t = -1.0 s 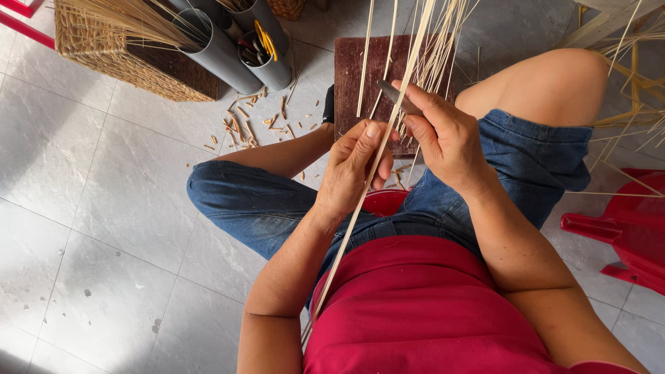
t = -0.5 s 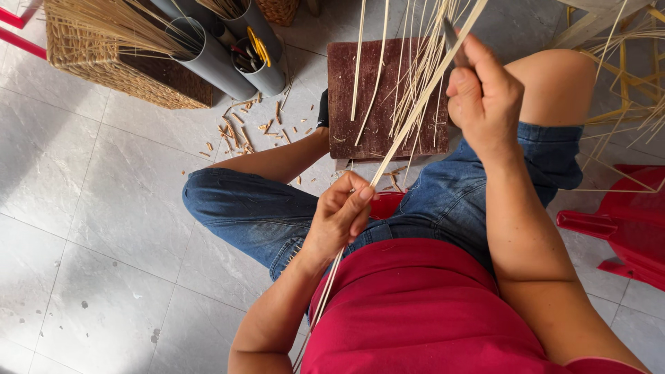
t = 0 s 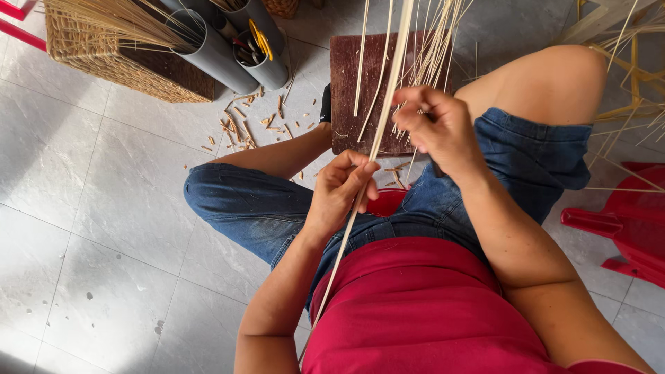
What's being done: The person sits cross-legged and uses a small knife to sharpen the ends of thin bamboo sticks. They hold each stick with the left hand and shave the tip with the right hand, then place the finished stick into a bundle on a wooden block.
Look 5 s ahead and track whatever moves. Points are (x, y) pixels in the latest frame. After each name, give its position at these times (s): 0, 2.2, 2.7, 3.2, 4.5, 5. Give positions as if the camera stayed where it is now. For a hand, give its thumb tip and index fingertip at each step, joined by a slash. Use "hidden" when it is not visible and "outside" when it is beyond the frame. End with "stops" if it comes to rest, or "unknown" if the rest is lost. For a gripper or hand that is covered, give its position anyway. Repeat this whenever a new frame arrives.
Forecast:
small knife with dark handle: hidden hidden (546, 20) (514, 37) (468, 32) (489, 34)
thin split bamboo strip: (374, 156) hidden (467, 13) (376, 37) (409, 84) hidden

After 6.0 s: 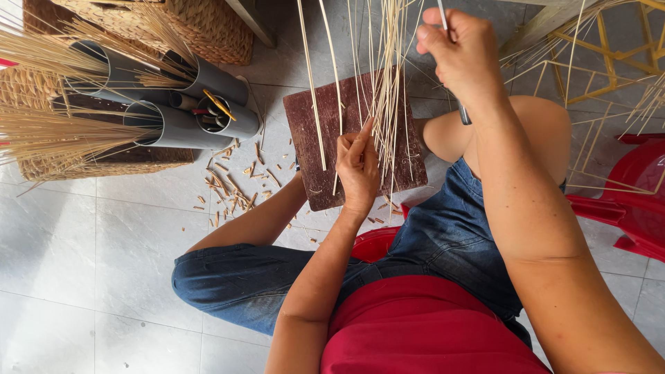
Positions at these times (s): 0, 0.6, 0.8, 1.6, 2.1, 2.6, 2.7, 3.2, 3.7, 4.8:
small knife with dark handle: (453, 62) (427, 79) (427, 77) (481, 38) (485, 35) (456, 63) (461, 64) (474, 65) (450, 71) (405, 156)
thin split bamboo strip: hidden (390, 108) (395, 123) (404, 105) (408, 97) hidden hidden hidden hidden hidden
long curved bamboo strip: (335, 68) (335, 68) (335, 68) (335, 68) (335, 68) (335, 68) (335, 68) (335, 68) (333, 48) (123, 323)
left hand: (372, 139)/(374, 121) (389, 160)/(395, 147) (390, 171)/(403, 161) (329, 217)/(332, 222) (320, 222)/(324, 222) (359, 184)/(366, 182) (363, 173)/(370, 171) (365, 154)/(360, 151) (343, 108)/(330, 107) (265, 187)/(266, 184)
right hand: (421, 28)/(421, 19) (395, 49)/(384, 51) (391, 53)/(393, 58) outside outside outside/(453, 4) outside/(455, 5) outside (440, 2)/(422, 15) (379, 152)/(362, 149)

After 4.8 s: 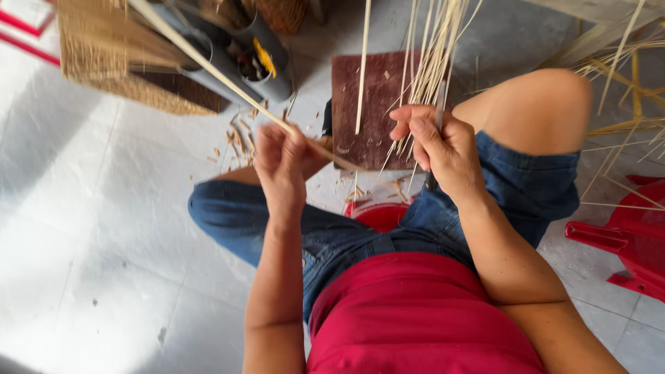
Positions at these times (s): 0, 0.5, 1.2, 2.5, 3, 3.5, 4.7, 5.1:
small knife with dark handle: (439, 130) (433, 156) (403, 229) (387, 253) (391, 254) (394, 255) (390, 255) (393, 250)
long curved bamboo strip: (234, 88) (230, 170) (252, 189) (249, 194) (245, 186) (245, 186) (231, 185) (233, 190)
left hand: (294, 136)/(294, 135) (294, 162)/(314, 175) (344, 207)/(346, 198) (344, 233)/(339, 218) (344, 239)/(341, 223) (343, 243)/(341, 226) (345, 241)/(340, 225) (348, 237)/(341, 222)
right hand: (416, 119)/(398, 118) (397, 153)/(407, 156) (410, 226)/(366, 185) (391, 245)/(353, 223) (397, 245)/(357, 228) (397, 245)/(360, 228) (394, 248)/(357, 229) (396, 243)/(362, 225)

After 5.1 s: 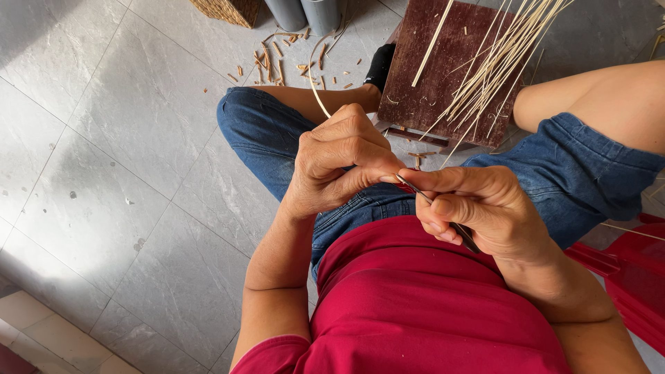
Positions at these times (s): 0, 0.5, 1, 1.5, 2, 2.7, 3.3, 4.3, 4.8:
small knife with dark handle: (437, 210) (440, 206) (435, 199) (436, 199) (459, 210) hidden hidden (625, 120) (459, 171)
long curved bamboo strip: (313, 85) (316, 94) (334, 107) (319, 106) (330, 112) (363, 159) (349, 172) (433, 122) (471, 131)
left hand: (398, 184)/(394, 167) (402, 179)/(397, 167) (410, 177)/(403, 167) (404, 180)/(398, 170) (408, 191)/(412, 179) (399, 337)/(409, 341) (421, 325)/(428, 324) (403, 139)/(392, 130) (420, 143)/(412, 133)
right hand: (442, 204)/(412, 176) (444, 200)/(416, 174) (438, 187)/(420, 169) (442, 188)/(420, 172) (468, 201)/(440, 194) (519, 349)/(501, 348) (542, 343)/(522, 339) outside (460, 162)/(437, 127)

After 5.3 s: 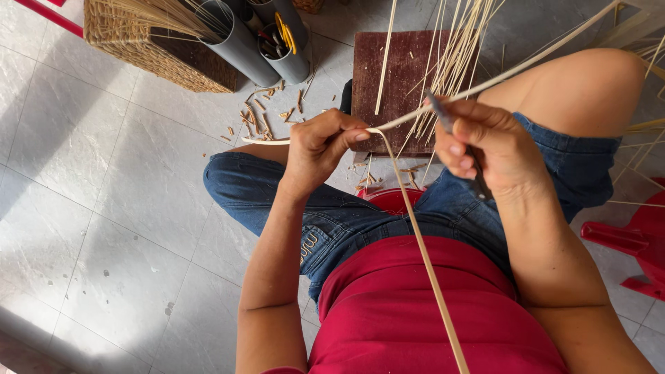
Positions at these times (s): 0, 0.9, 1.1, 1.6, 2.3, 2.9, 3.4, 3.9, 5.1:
small knife with dark handle: (457, 143) (448, 132) (458, 105) (429, 132) (447, 122) (433, 102) (420, 125) (389, 82) hidden
long curved bamboo strip: (416, 114) (420, 97) (415, 77) (422, 83) (411, 77) (432, 59) (433, 51) (499, 163) (362, 259)
long flat bamboo strip: hidden hidden hidden hidden hidden hidden hidden (356, 194) (327, 196)
left hand: (367, 135)/(362, 131) (364, 119)/(365, 117) (379, 105)/(379, 104) (378, 110)/(381, 109) (386, 98)/(388, 101) (383, 92)/(385, 97) (388, 97)/(389, 98) (356, 94)/(368, 111) (335, 130)/(346, 130)
right hand: (463, 127)/(439, 107) (446, 114)/(426, 97) (456, 83)/(441, 62) (417, 113)/(399, 97) (424, 95)/(408, 73) (418, 82)/(404, 69) (396, 105)/(382, 96) (377, 79)/(366, 58) (417, 30)/(414, 27)

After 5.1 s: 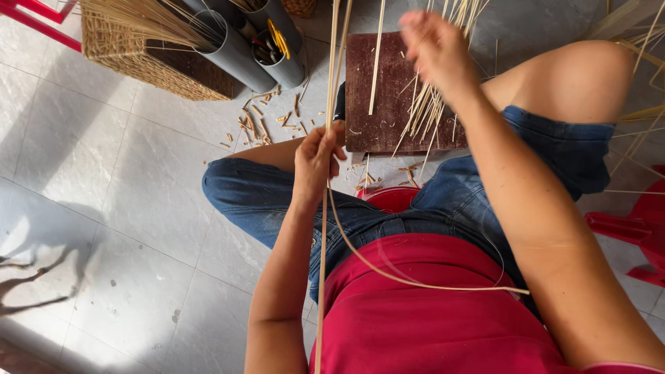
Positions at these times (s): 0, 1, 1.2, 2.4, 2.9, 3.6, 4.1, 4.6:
small knife with dark handle: hidden hidden (560, 45) hidden hidden (489, 86) (391, 134) hidden
long curved bamboo strip: (364, 260) (452, 114) (473, 78) (429, 96) (446, 85) (482, 63) (379, 52) (400, 147)
long flat bamboo strip: (325, 197) (307, 102) (341, 42) (401, 56) stops
left hand: (331, 132)/(342, 132) (277, 8)/(284, 2) outside (339, 179)/(352, 193) (130, 221)/(151, 224) (365, 162)/(346, 119) (377, 123)/(360, 81) (393, 121)/(386, 97)

